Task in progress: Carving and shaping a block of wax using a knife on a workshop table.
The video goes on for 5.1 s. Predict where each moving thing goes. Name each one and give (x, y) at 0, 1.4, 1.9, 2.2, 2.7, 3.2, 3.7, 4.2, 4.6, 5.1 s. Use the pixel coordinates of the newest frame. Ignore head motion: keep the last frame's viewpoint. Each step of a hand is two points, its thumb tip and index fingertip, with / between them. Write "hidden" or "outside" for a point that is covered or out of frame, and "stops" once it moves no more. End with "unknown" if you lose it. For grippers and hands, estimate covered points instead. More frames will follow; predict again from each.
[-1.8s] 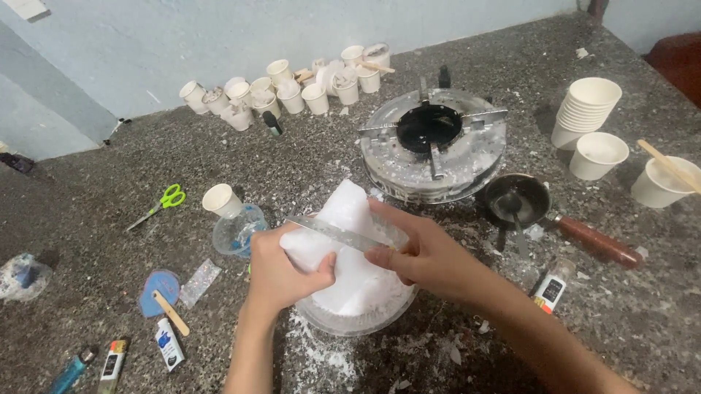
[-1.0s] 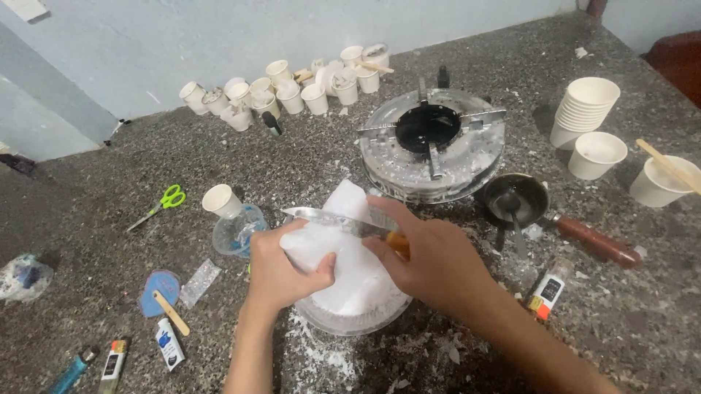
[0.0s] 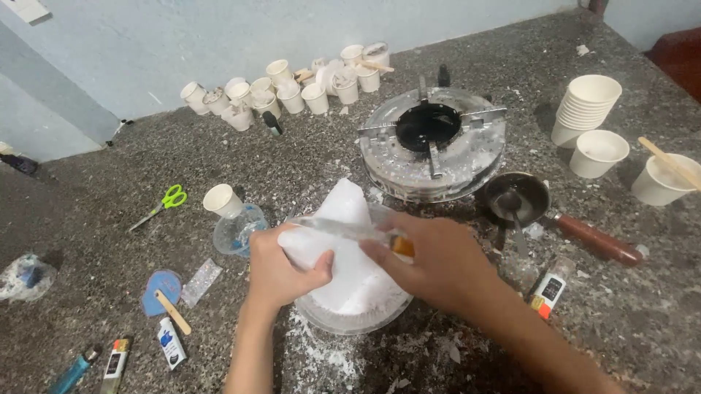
knife with orange handle: (370, 235) (374, 210) (382, 205) (376, 212) (375, 213) (377, 215) (377, 209) (359, 240) (357, 239) (357, 233)
left hand: (334, 254)/(315, 235) (333, 262)/(322, 225) (333, 265)/(322, 225) (336, 264)/(322, 224) (336, 263)/(323, 225) (338, 263)/(324, 226) (334, 261)/(322, 225) (334, 260)/(313, 258) (334, 259)/(323, 242) (338, 258)/(321, 232)
right hand: (369, 246)/(373, 233) (382, 223)/(383, 217) (396, 227)/(397, 227) (392, 230)/(391, 228) (388, 230)/(387, 235) (394, 226)/(391, 253) (400, 223)/(400, 246) (368, 252)/(389, 273) (371, 250)/(394, 262) (372, 245)/(387, 263)

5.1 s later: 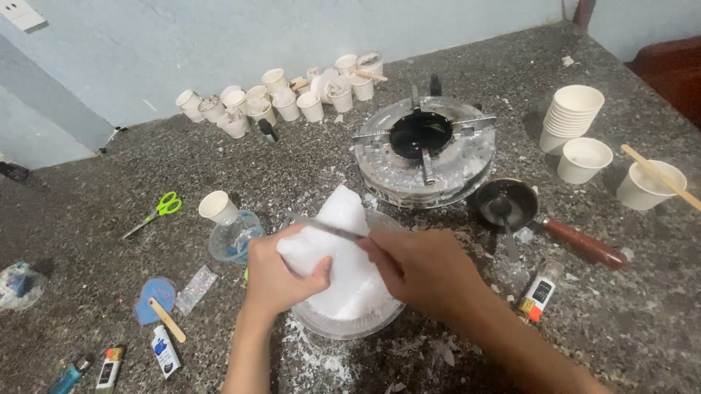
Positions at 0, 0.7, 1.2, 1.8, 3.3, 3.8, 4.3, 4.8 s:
large white wax block: (334, 252) (334, 251) (335, 251) (336, 252) (340, 252) (348, 254) (346, 252) (327, 251)
knife with orange handle: (354, 238) (353, 237) (357, 244) (356, 250) (365, 247) (372, 243) (377, 230) (379, 224)
left hand: (334, 262)/(318, 237) (333, 265)/(317, 234) (333, 266)/(315, 239) (333, 266)/(317, 242) (343, 270)/(322, 239) (347, 273)/(321, 266) (343, 273)/(326, 227) (299, 236)/(299, 222)
right hand: (368, 248)/(383, 267) (365, 243)/(379, 260) (353, 256)/(368, 220) (355, 260)/(365, 206) (360, 256)/(360, 202) (364, 254)/(354, 204) (372, 248)/(365, 204) (378, 260)/(363, 204)

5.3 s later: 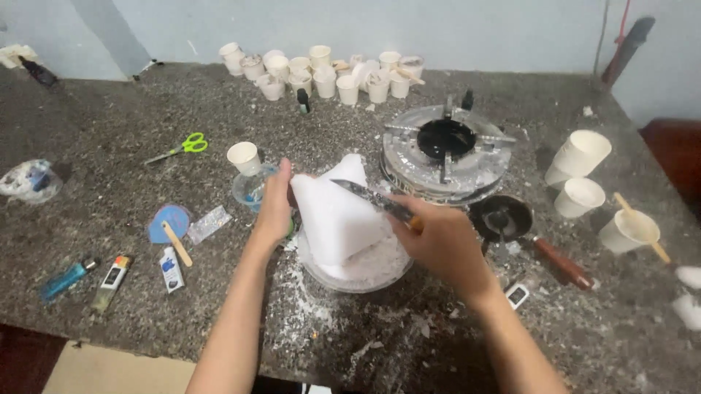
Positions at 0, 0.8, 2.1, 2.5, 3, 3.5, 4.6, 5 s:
large white wax block: (338, 217) (347, 216) (352, 214) (350, 213) (361, 229) (351, 218) stops
knife with orange handle: (383, 202) (399, 203) (413, 194) (407, 191) (408, 193) (415, 195) (450, 183) (463, 155)
small carved wax piece with wick: (689, 312) (689, 312) (689, 312) (689, 312) (689, 312) (689, 312) outside (667, 174)
left hand: (291, 161)/(313, 184) (348, 200)/(322, 182) (341, 198)/(322, 180) (330, 196)/(306, 172) (346, 206)/(336, 203) (392, 281)/(377, 246) (688, 337)/(679, 327) (666, 220)/(680, 152)
right hand: (385, 227)/(385, 201) (409, 221)/(411, 198) (414, 210)/(412, 204) (412, 215)/(409, 206) (413, 218)/(410, 207) (419, 199)/(415, 202) (425, 201)/(423, 187) (430, 180)/(454, 165)

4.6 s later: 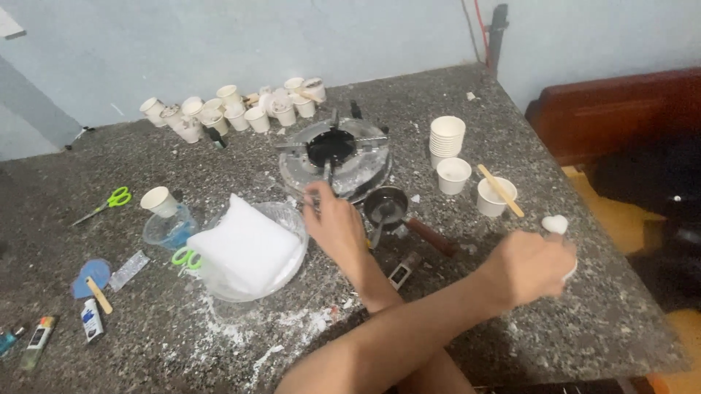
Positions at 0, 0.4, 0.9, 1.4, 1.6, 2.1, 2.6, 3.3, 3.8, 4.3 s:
knife with orange handle: (328, 188) (302, 164) (238, 105) (206, 166) (198, 163) (171, 146) (173, 144) (164, 146) (167, 144) (160, 141)
small carved wax piece with wick: (571, 269) (423, 150) (132, 123) (147, 126) (145, 126) (124, 104) (127, 107) (123, 111) (118, 111) (126, 115)
left hand: (555, 283)/(545, 275) (422, 188)/(417, 131) (147, 148)/(129, 105) (145, 162)/(138, 86) (138, 164)/(135, 90) (127, 145)/(109, 72) (128, 134)/(116, 81) (127, 141)/(113, 83) (120, 140)/(109, 88) (128, 143)/(117, 91)
right hand: (305, 210)/(306, 197) (319, 189)/(334, 171) (243, 116)/(251, 86) (205, 174)/(220, 92) (192, 176)/(197, 94) (158, 151)/(168, 76) (167, 156)/(176, 82) (163, 159)/(166, 87) (169, 157)/(169, 90) (158, 153)/(165, 93)

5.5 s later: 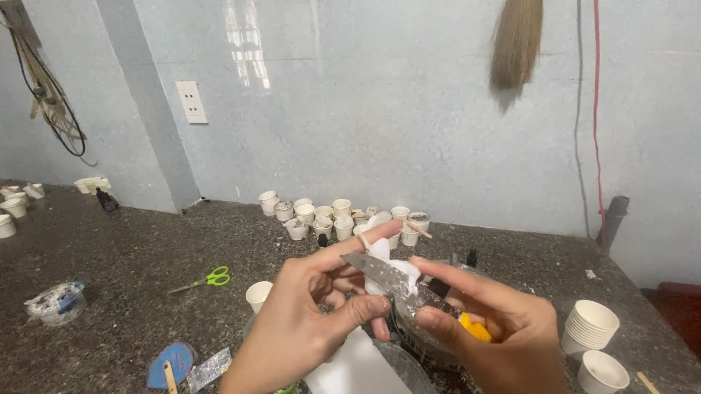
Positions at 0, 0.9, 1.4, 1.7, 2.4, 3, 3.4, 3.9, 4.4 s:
knife with orange handle: (417, 299) (396, 286) (394, 273) (397, 271) (408, 269) (378, 290) (332, 326) (352, 331) (429, 283)
small carved wax piece with wick: (388, 267) (375, 247) (381, 238) (384, 236) (397, 237) (320, 204) (326, 202) (339, 218) (359, 233)
left hand: (395, 299)/(399, 221) (372, 259)/(392, 224) (372, 246)/(390, 219) (375, 240)/(388, 214) (383, 247)/(401, 222) (315, 210)/(324, 182) (327, 216)/(325, 179) (349, 240)/(325, 199) (373, 256)/(354, 201)
right hand: (418, 311)/(420, 263) (391, 299)/(398, 260) (391, 287)/(394, 248) (394, 284)/(399, 251) (408, 283)/(409, 253) (386, 304)/(372, 285) (323, 335)/(324, 344) (342, 310)/(330, 330) (437, 263)/(385, 266)

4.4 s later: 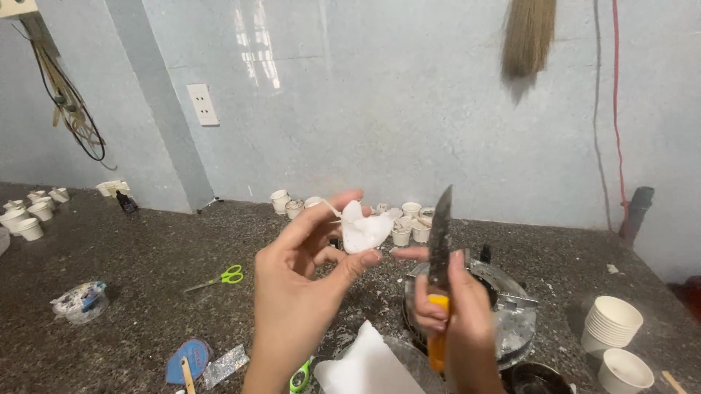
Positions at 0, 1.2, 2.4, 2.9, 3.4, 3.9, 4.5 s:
knife with orange handle: (438, 279) (426, 279) (434, 279) (429, 277) (432, 276) (407, 260) (364, 321)
small carved wax piece with wick: (365, 229) (393, 246) (400, 253) (398, 252) (403, 257) (365, 234) (319, 244)
left hand: (379, 252)/(358, 197) (404, 267)/(389, 211) (415, 271)/(399, 219) (414, 277)/(397, 218) (420, 280)/(398, 222) (378, 261)/(366, 201) (331, 265)/(329, 211)
right hand: (446, 258)/(394, 262) (431, 292)/(413, 238) (441, 286)/(414, 238) (439, 288)/(412, 245) (440, 289)/(411, 248) (416, 273)/(385, 247) (351, 301)/(337, 311)

